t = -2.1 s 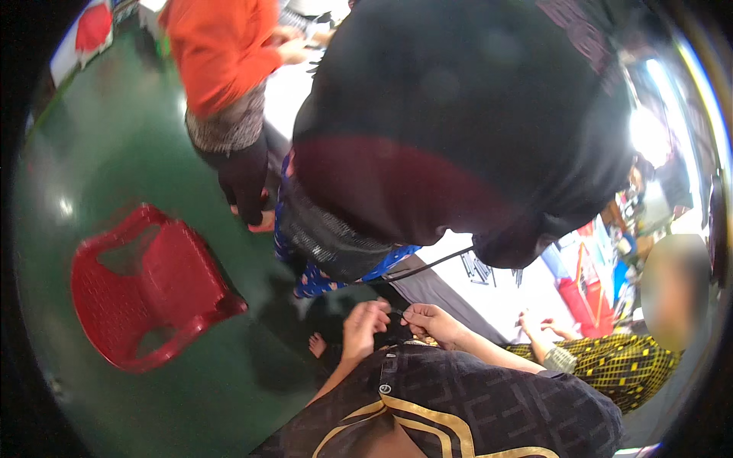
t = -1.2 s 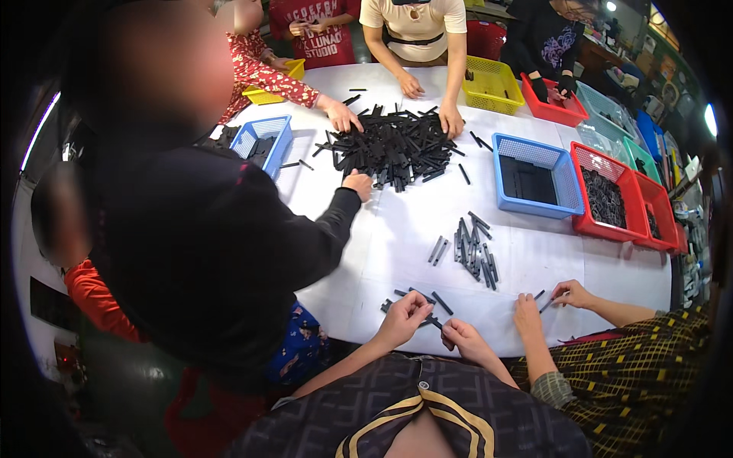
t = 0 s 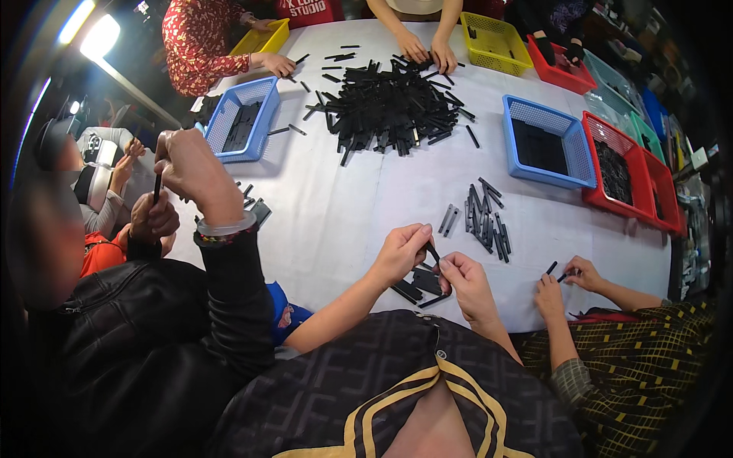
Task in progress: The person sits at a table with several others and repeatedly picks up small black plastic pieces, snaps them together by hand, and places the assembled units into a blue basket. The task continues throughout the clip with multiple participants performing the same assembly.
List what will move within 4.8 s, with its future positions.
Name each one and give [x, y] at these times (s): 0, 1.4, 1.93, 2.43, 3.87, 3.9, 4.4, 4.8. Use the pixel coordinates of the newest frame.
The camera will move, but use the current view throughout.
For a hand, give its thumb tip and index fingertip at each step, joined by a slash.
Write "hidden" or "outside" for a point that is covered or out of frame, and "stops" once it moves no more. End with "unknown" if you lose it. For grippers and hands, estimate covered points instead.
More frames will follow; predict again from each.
black plastic stick: [434, 254] [437, 249] [435, 236] [519, 223] [510, 232] stops
left hand: [427, 226]/[428, 246] [435, 233]/[428, 245] [423, 215]/[419, 231] [405, 211]/[399, 221] [429, 204]/[430, 222] [424, 200]/[426, 220] [430, 198]/[431, 212] [423, 200]/[423, 213]
right hand: [442, 263]/[437, 272] [446, 256]/[442, 270] [464, 244]/[449, 259] [515, 235]/[507, 241] [444, 230]/[438, 245] [445, 231]/[439, 248] [455, 237]/[455, 259] [447, 238]/[435, 254]

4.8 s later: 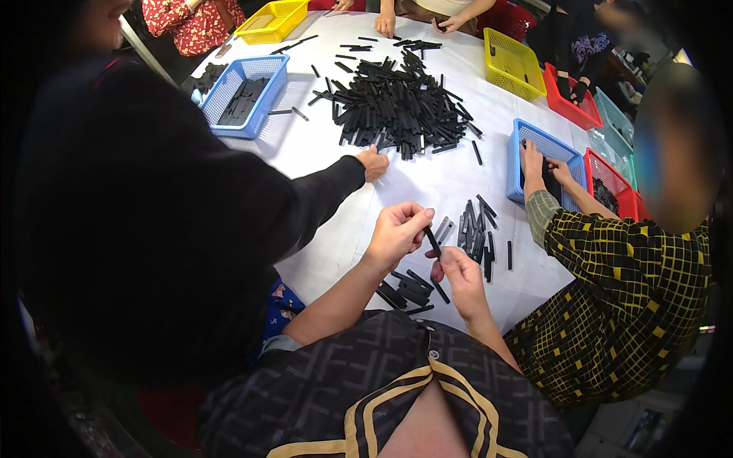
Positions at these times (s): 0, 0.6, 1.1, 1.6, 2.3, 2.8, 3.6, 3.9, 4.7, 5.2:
black plastic stick: [433, 242] [435, 247] [423, 238] [437, 252] [443, 254] [437, 258] [429, 240] [435, 268] [495, 264] [484, 266]
left hand: [430, 211]/[427, 223] [431, 216]/[427, 228] [416, 208]/[411, 222] [432, 218]/[422, 233] [404, 197]/[408, 221] [433, 221]/[431, 239] [414, 213]/[415, 223] [432, 248]/[429, 254] [435, 240]/[433, 228] [379, 163]/[370, 159]
right hand: [448, 252]/[432, 265] [453, 253]/[437, 272] [444, 267]/[433, 273] [449, 257]/[437, 276] [454, 257]/[445, 278] [449, 256]/[443, 278] [456, 258]/[443, 280] [443, 262]/[436, 284] [493, 276]/[496, 276] [490, 275]/[498, 273]

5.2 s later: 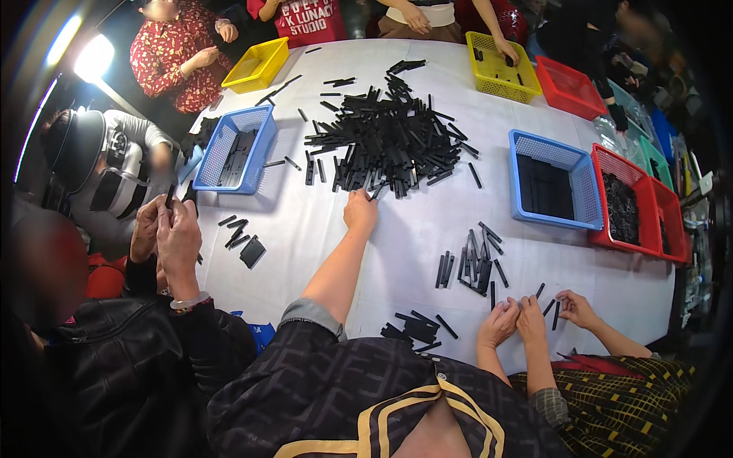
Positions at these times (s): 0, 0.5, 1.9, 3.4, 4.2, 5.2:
black plastic stick: hidden [437, 294] [441, 338] [426, 311] [426, 296] [424, 296]
left hand: [376, 203]/[366, 200] [423, 292]/[421, 285] [439, 307]/[434, 312] [422, 284]/[428, 299] [437, 293]/[441, 285] [407, 267]/[419, 276]
right hand: [501, 303]/[510, 300] [447, 280]/[441, 282] [445, 308]/[434, 331] [440, 320]/[428, 333] [446, 307]/[436, 326] [454, 304]/[424, 325]

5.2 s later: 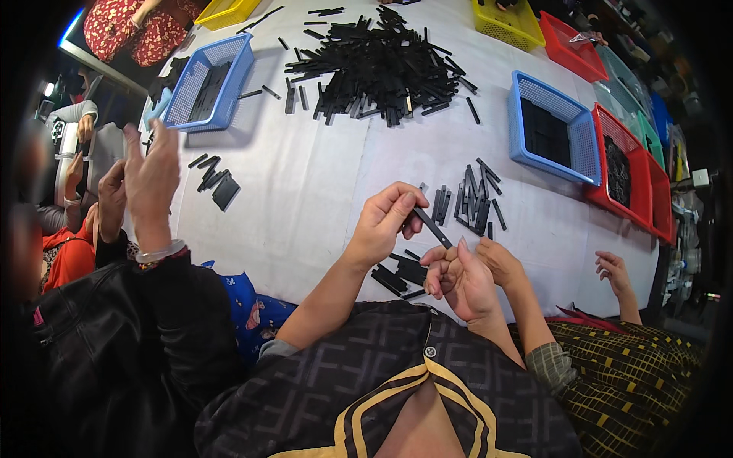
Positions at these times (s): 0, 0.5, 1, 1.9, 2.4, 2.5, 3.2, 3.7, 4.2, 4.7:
black plastic stick: [432, 227] [445, 243] [439, 231] [506, 241] stops
black plastic stick: hidden hidden hidden hidden [446, 187] [443, 197] [420, 202] [384, 204] [367, 202] [413, 232]
left hand: [410, 193]/[423, 204] [428, 214]/[440, 216] [422, 205]/[434, 196] [388, 115]/[380, 117] [453, 202]/[446, 203] [452, 212]/[444, 213] [425, 187]/[421, 204] [383, 188]/[380, 208] [364, 187]/[359, 209] [413, 220]/[407, 230]
right hand: [462, 239]/[428, 264] [465, 231]/[433, 258] [467, 235]/[452, 251] [507, 250]/[515, 246] [451, 223]/[445, 218] [450, 229]/[444, 231] [448, 252]/[447, 244] [399, 262]/[396, 239] [441, 199]/[440, 182] [421, 222]/[405, 238]

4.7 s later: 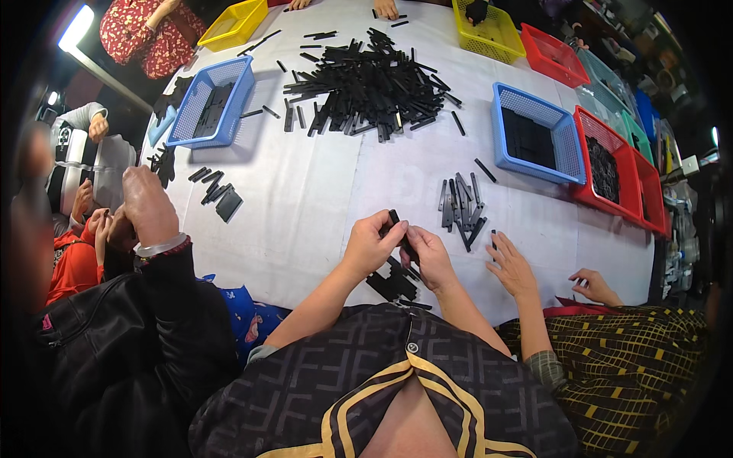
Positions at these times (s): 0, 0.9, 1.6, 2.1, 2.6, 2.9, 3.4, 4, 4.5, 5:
black plastic stick: [403, 236] [377, 214] [388, 208] [383, 208] [381, 200] [409, 236] [434, 231] [432, 246] [418, 239] [402, 230]
black plastic stick: hidden [450, 185] [414, 224] [408, 226] [489, 230] [491, 238] stops
left hand: [402, 224]/[398, 234] [384, 203]/[390, 205] [406, 203]/[405, 219] [402, 201]/[403, 221] [391, 198]/[393, 209] [419, 221]/[424, 225] [414, 208]/[431, 220] [421, 215]/[430, 229] [413, 211]/[409, 221] [395, 199]/[386, 212]
right hand: [411, 226]/[396, 241] [449, 199]/[457, 200] [421, 230]/[431, 232] [422, 235]/[429, 237] [491, 238]/[494, 243] [505, 233]/[512, 235] [430, 246]/[423, 259] [440, 251]/[432, 273] [426, 239]/[423, 264] [432, 227]/[410, 245]

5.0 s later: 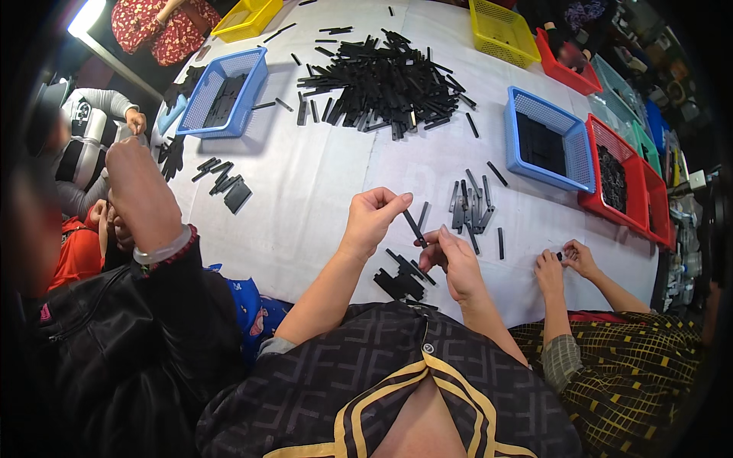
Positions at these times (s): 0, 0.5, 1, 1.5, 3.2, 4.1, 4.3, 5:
black plastic stick: [415, 228] [418, 228] [531, 217] [520, 222] [517, 222] hidden hidden hidden
black plastic stick: hidden hidden hidden hidden [428, 228] [439, 242] [437, 242] [426, 233]
left hand: [409, 196]/[399, 209] [408, 199]/[403, 216] [431, 211]/[424, 207] [404, 139]/[389, 137] [426, 196]/[429, 224] [434, 200]/[428, 224] [422, 190]/[423, 218] [417, 188]/[411, 217]
right hand: [445, 227]/[421, 244] [424, 234]/[418, 252] [528, 222]/[523, 228] [519, 221]/[524, 218] [441, 231]/[433, 249] [444, 224]/[437, 247] [445, 228]/[439, 252] [441, 222]/[426, 248]

